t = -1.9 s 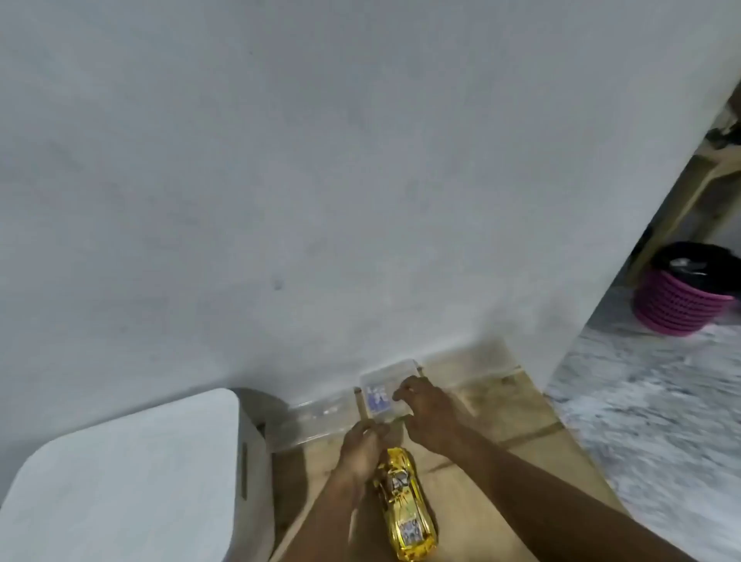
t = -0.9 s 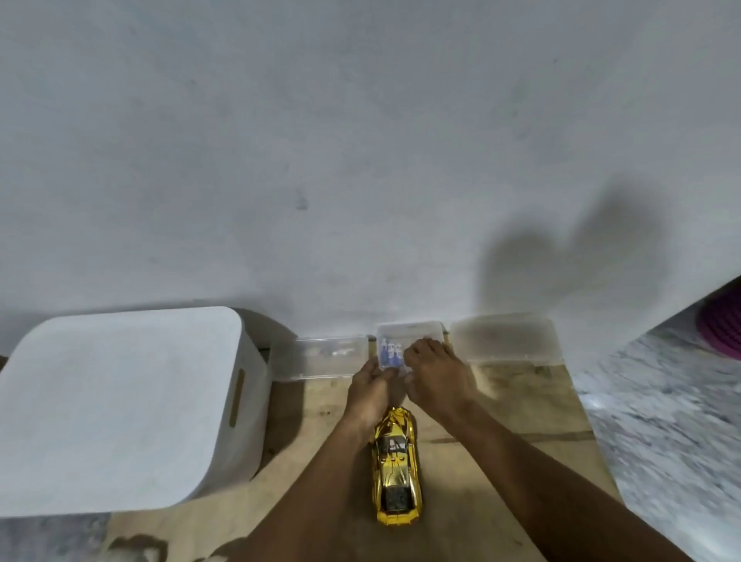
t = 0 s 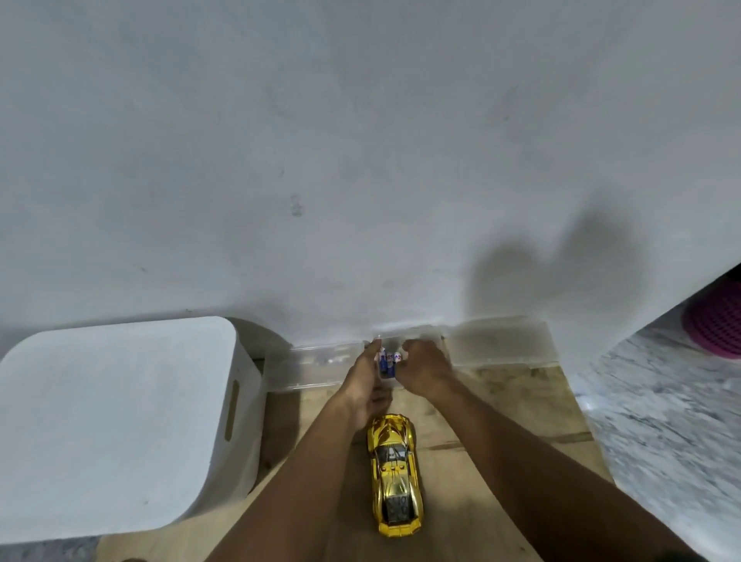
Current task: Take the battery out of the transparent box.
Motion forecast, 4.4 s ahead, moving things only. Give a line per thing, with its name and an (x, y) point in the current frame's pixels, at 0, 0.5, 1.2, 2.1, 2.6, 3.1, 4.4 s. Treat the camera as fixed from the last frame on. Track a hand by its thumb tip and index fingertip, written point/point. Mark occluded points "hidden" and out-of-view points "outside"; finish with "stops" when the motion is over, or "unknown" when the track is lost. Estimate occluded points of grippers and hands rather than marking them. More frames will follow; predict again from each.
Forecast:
left hand: (380, 341)/(401, 370) (378, 339)/(396, 365) (373, 334)/(397, 366) (369, 332)/(388, 362) (396, 349)/(399, 365) (380, 324)/(398, 359) (378, 318)/(392, 349)
right hand: (400, 360)/(402, 347) (381, 363)/(380, 369) (381, 369)/(379, 374) (380, 383)/(378, 376) (381, 381)/(378, 375) (391, 380)/(389, 374) (401, 367)/(404, 373)

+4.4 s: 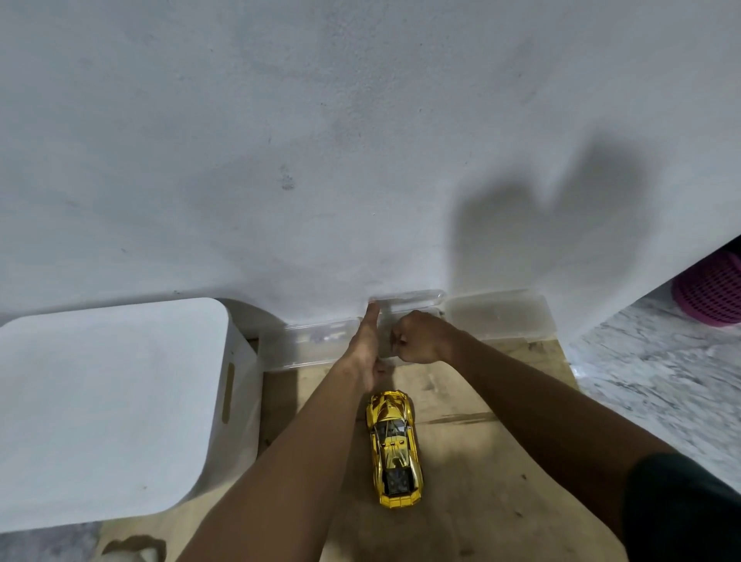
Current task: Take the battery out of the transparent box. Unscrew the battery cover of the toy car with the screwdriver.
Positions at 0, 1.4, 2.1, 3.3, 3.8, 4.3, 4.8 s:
blue and white batteries: hidden hidden hidden (441, 399) (464, 381) stops
left hand: (375, 297)/(389, 327) (380, 325)/(394, 335) (383, 342)/(391, 343) (377, 342)/(386, 339) (322, 358)/(314, 333) (288, 368)/(299, 332) (284, 374)/(300, 334)
right hand: (399, 345)/(402, 351) (402, 313)/(424, 328) (405, 354)/(405, 321) (433, 402)/(436, 394) (360, 368)/(354, 356) (342, 377)/(341, 353) (343, 380)/(338, 356)

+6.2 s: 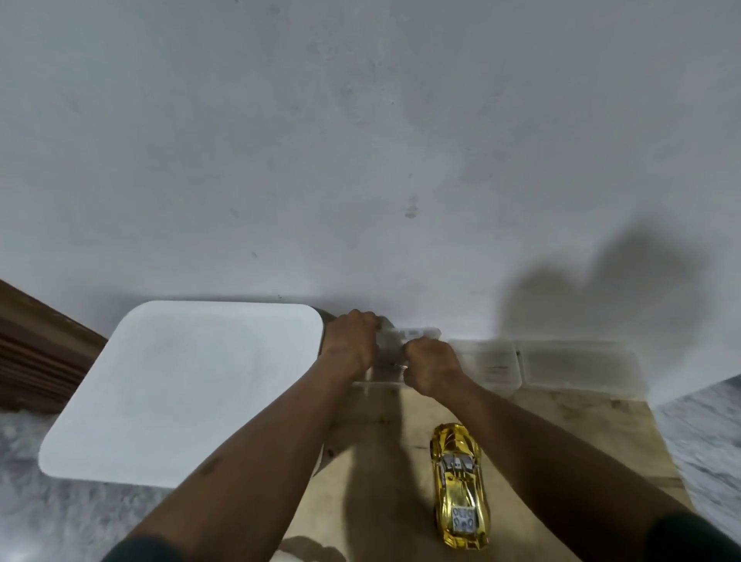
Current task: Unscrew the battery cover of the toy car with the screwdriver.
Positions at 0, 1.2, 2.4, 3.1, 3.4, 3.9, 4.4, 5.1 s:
gold toy car: (460, 487) (463, 493) outside outside outside outside outside outside
clear-handled screwdriver: hidden (559, 454) outside outside outside outside outside outside
long transparent box: (388, 357) (384, 374) stops
left hand: (367, 339)/(376, 318) (489, 486)/(451, 430) outside outside outside outside outside outside
right hand: (407, 367)/(406, 353) (580, 429)/(589, 405) outside outside outside outside outside unknown

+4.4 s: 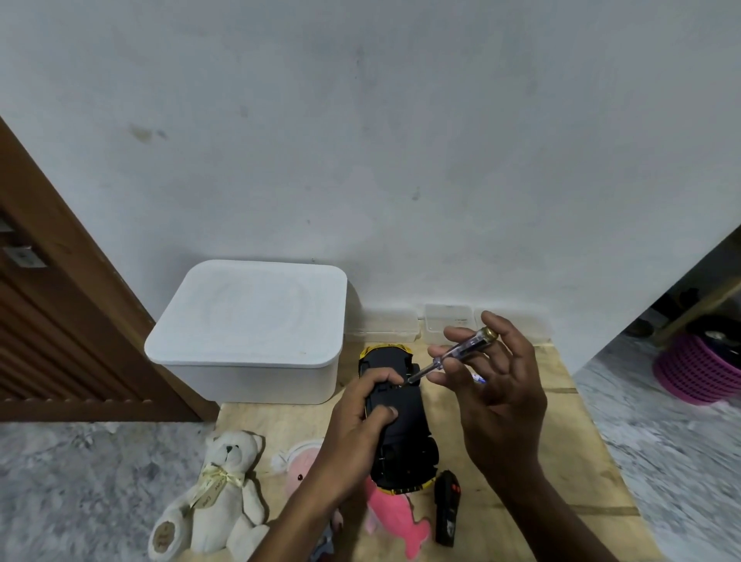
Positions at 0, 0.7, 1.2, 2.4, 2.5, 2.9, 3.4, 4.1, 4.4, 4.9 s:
gold toy car: (398, 418) (405, 426) (399, 435) (392, 430) (392, 430) (386, 428) (376, 418) stops
clear-handled screwdriver: (454, 355) (454, 363) (436, 376) (428, 371) (426, 368) (417, 362) (410, 351) (403, 359) stops
left hand: (394, 411)/(402, 378) (401, 419)/(411, 390) (396, 427)/(399, 397) (386, 426)/(384, 399) (386, 426)/(384, 398) (379, 425)/(377, 397) (369, 416)/(370, 392) (369, 416)/(368, 394) stops
right hand: (450, 360)/(485, 317) (447, 369)/(476, 324) (433, 373)/(447, 335) (428, 372)/(441, 331) (427, 366)/(438, 324) (418, 363)/(428, 314) (420, 353)/(428, 303) (410, 357)/(413, 313) (402, 364)/(408, 325) (411, 360)/(415, 314)

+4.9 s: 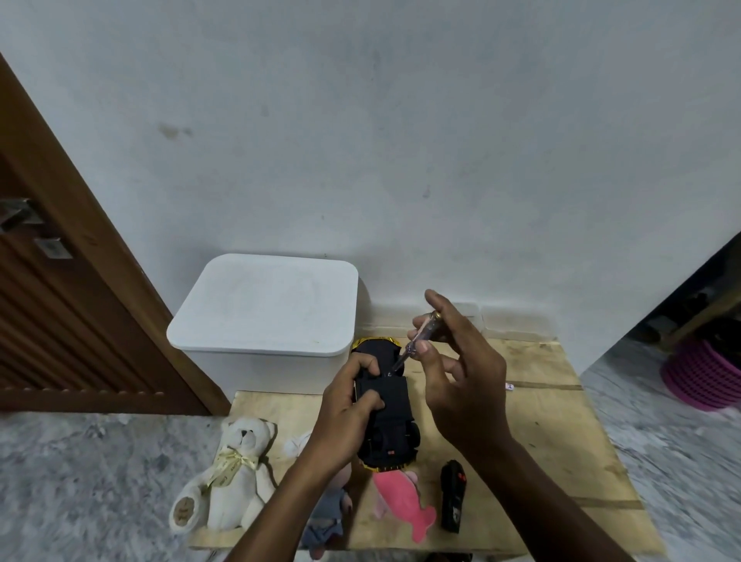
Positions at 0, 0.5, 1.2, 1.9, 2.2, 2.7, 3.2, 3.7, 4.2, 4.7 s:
clear-handled screwdriver: (417, 342) (415, 346) (413, 339) (415, 350) (415, 351) (414, 346) (406, 345) (398, 341) (407, 336) (401, 344)
left hand: (378, 402)/(378, 380) (376, 405)/(376, 385) (372, 401)/(372, 381) (377, 408)/(378, 389) (377, 408)/(377, 388) (375, 406)/(375, 386) (371, 399)/(371, 383) (364, 413)/(365, 378) stops
right hand: (423, 343)/(428, 297) (417, 347)/(422, 300) (418, 341)/(426, 290) (415, 350)/(426, 296) (407, 352)/(418, 308) (418, 345)/(426, 296) (407, 345)/(415, 297) (392, 344)/(403, 297) (410, 335)/(430, 276) (400, 346)/(411, 292)

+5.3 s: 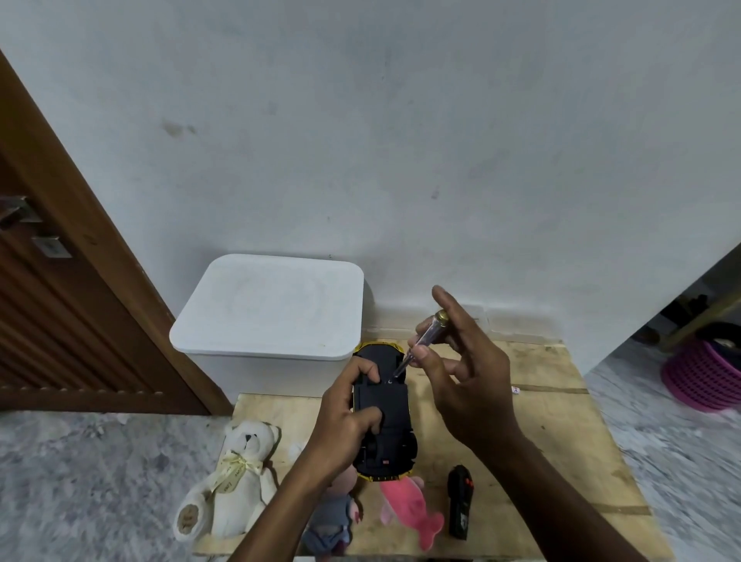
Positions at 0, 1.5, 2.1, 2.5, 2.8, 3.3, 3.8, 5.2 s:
gold toy car: (383, 411) (384, 416) (387, 418) (388, 418) (389, 418) (391, 421) (392, 422) (398, 418)
clear-handled screwdriver: (419, 345) (418, 354) (423, 350) (423, 352) (427, 351) (426, 354) (430, 358) (438, 355)
left hand: (373, 422)/(376, 388) (375, 429)/(378, 393) (379, 432)/(382, 395) (379, 433)/(382, 396) (380, 432)/(384, 397) (382, 434)/(384, 398) (384, 437)/(386, 399) (390, 433)/(392, 396)
right hand: (420, 347)/(438, 288) (409, 354)/(423, 305) (430, 351)/(441, 293) (423, 355)/(430, 300) (431, 352)/(446, 297) (425, 357)/(432, 303) (418, 361)/(432, 313) (432, 356)/(446, 306)

